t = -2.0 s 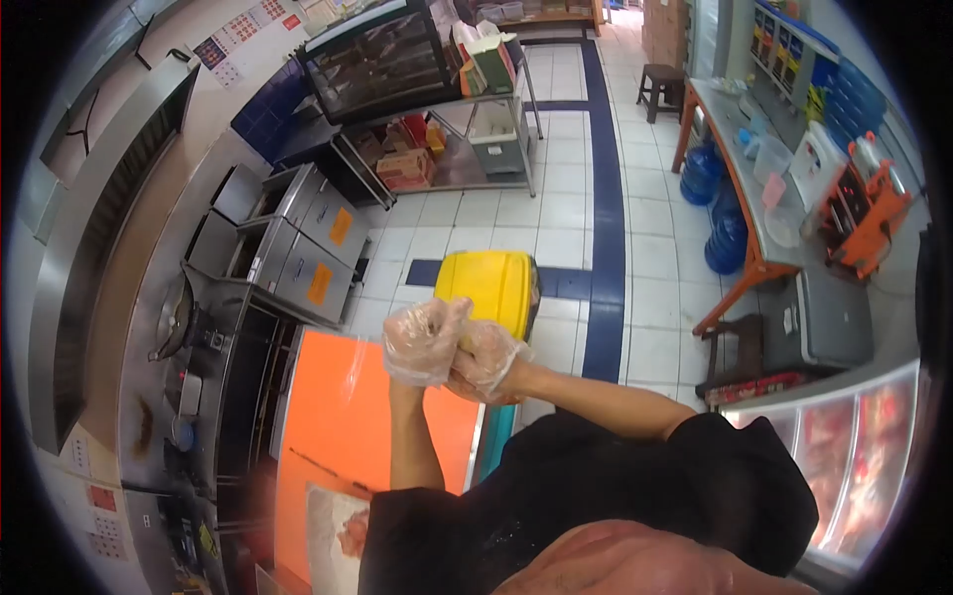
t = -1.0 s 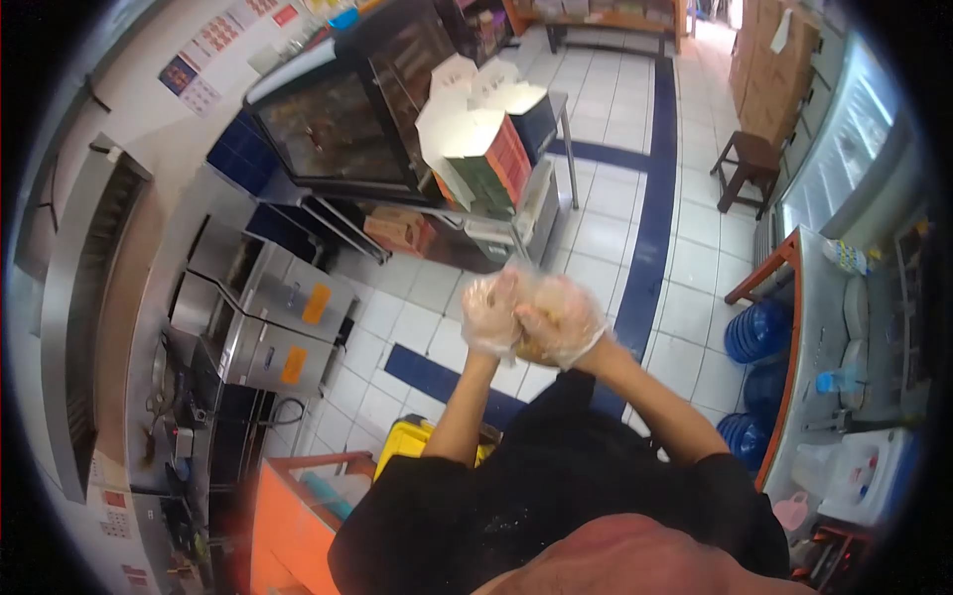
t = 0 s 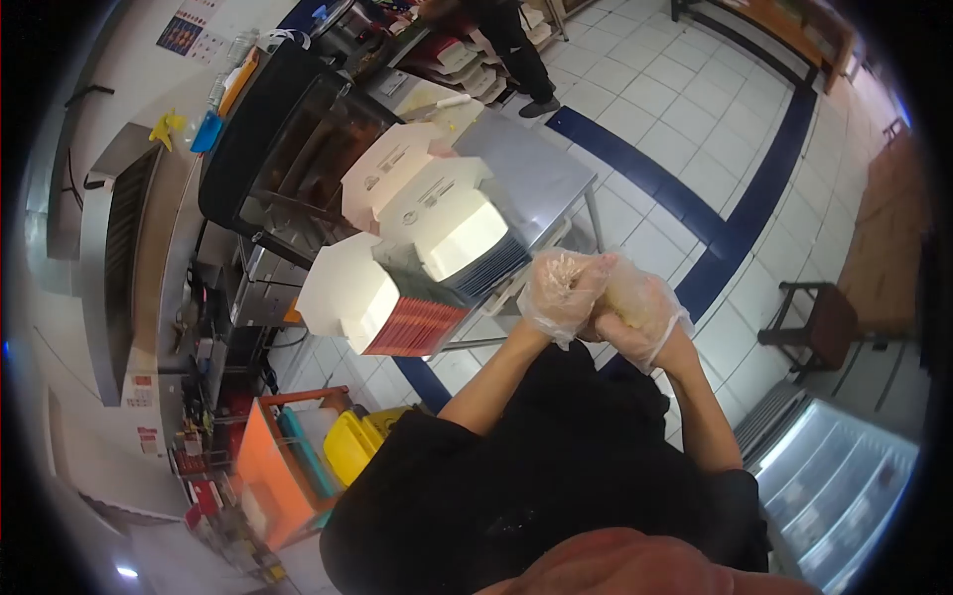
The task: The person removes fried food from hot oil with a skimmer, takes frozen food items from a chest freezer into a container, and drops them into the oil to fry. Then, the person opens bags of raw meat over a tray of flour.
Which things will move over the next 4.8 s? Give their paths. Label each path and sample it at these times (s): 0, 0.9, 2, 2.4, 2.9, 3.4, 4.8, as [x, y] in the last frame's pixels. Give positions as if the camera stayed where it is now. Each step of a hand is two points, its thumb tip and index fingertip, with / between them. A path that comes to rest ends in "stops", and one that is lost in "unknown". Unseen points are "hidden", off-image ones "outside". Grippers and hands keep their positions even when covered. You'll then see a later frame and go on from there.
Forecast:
clear plastic bag of raw meat: [619, 305] [640, 60] [530, 423] [389, 571] [299, 589] [271, 584] [229, 535]
left hand: [609, 261]/[589, 295] [633, 25]/[631, 49] [466, 419]/[509, 438] [348, 569]/[372, 572] [276, 584]/[288, 587] [258, 580]/[250, 578] [224, 528]/[226, 524]
right hand: [603, 319]/[601, 303] [646, 61]/[639, 60] [556, 419]/[538, 430] [397, 569]/[398, 569] [303, 589]/[307, 590] [270, 588]/[270, 585] [220, 536]/[222, 533]

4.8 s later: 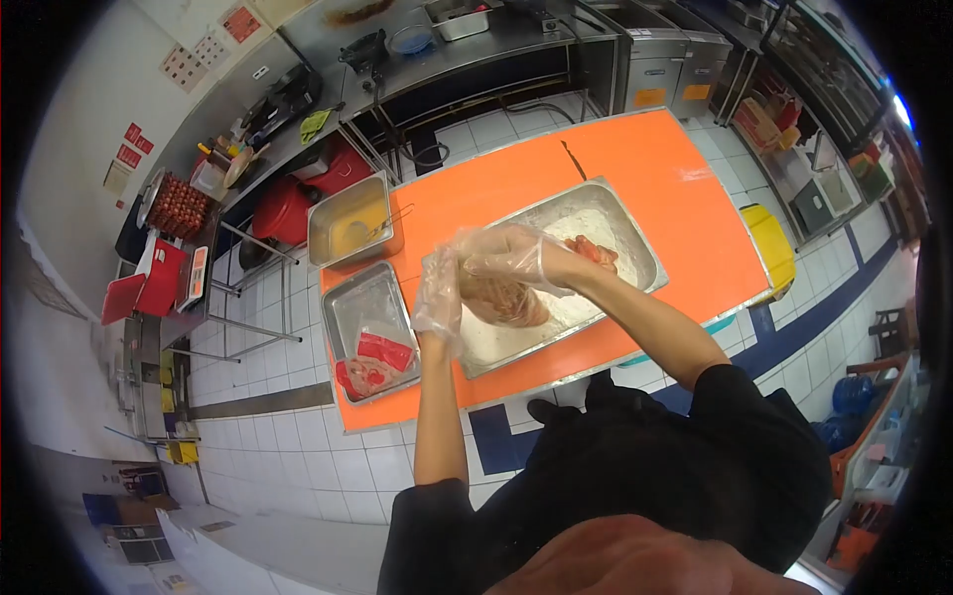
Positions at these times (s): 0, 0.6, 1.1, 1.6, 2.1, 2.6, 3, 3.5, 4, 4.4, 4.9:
clear plastic bag of raw meat: [497, 290] [570, 253] [603, 199] [616, 197] [567, 219] [502, 224] [524, 253] [534, 232] [553, 232] [561, 231] [534, 226]
reddish raw meat piece: hidden hidden hidden hidden hidden hidden hidden hidden hidden [595, 224] [608, 244]
left hand: [452, 257]/[451, 249] [498, 254]/[496, 247] [591, 225]/[579, 212] [595, 206]/[588, 212] [544, 249]/[540, 251] [480, 280]/[520, 278] [484, 253]/[504, 237] [538, 231]/[524, 224] [541, 228]/[532, 221] [534, 226]/[531, 219] [502, 220]/[497, 210]
right hand: [475, 266]/[470, 262] [566, 200]/[573, 218] [628, 192]/[644, 202] [618, 169]/[639, 192] [591, 210]/[608, 209] [504, 205]/[510, 216] [573, 252]/[568, 250] [591, 237]/[585, 222] [598, 235]/[594, 231] [608, 222]/[597, 225] [613, 236]/[609, 233]

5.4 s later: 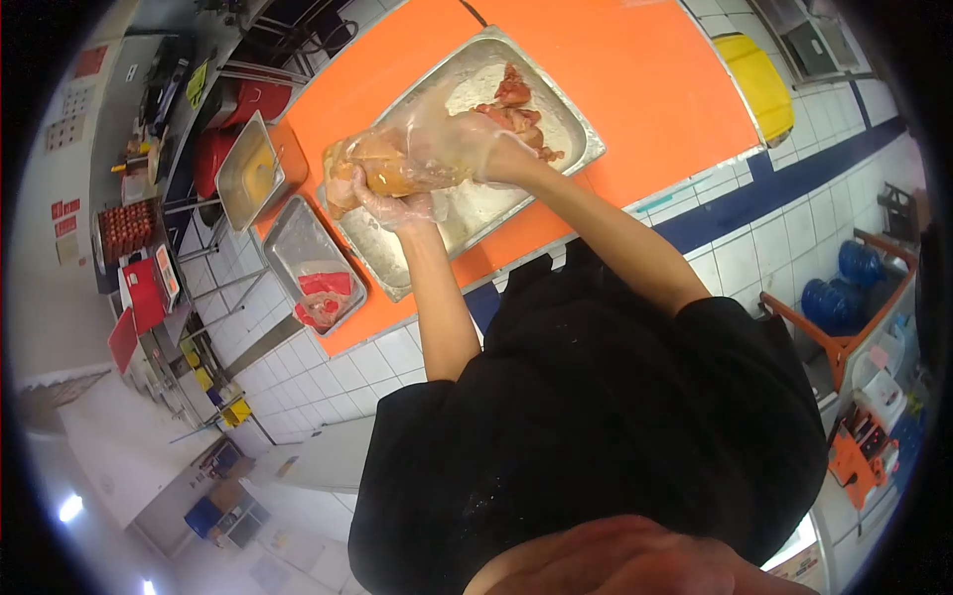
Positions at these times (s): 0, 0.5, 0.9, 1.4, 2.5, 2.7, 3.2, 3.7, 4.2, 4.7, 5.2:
clear plastic bag of raw meat: [395, 158] [411, 158] [423, 147] [388, 155] [409, 154] [420, 150] [414, 157] [413, 160] [410, 168] [413, 153] [411, 145]
orange raw meat piece: hidden hidden hidden [509, 108] [533, 126] stops
left hand: [355, 172]/[365, 147] [395, 160]/[405, 135] [379, 157]/[383, 137] [363, 159]/[365, 141] [392, 154]/[401, 131] [386, 154]/[394, 129] [386, 156]/[396, 135] [394, 151]/[405, 132] [381, 159]/[384, 145] [404, 147]/[403, 134] [427, 138]/[421, 126]
right hand: [442, 154]/[437, 142] [442, 168]/[430, 138] [460, 150]/[452, 128] [506, 113]/[498, 103] [450, 154]/[448, 128] [453, 141]/[453, 125] [457, 161]/[446, 137] [454, 177]/[441, 140] [477, 162]/[465, 135] [460, 142]/[450, 130] [460, 132]/[459, 118]

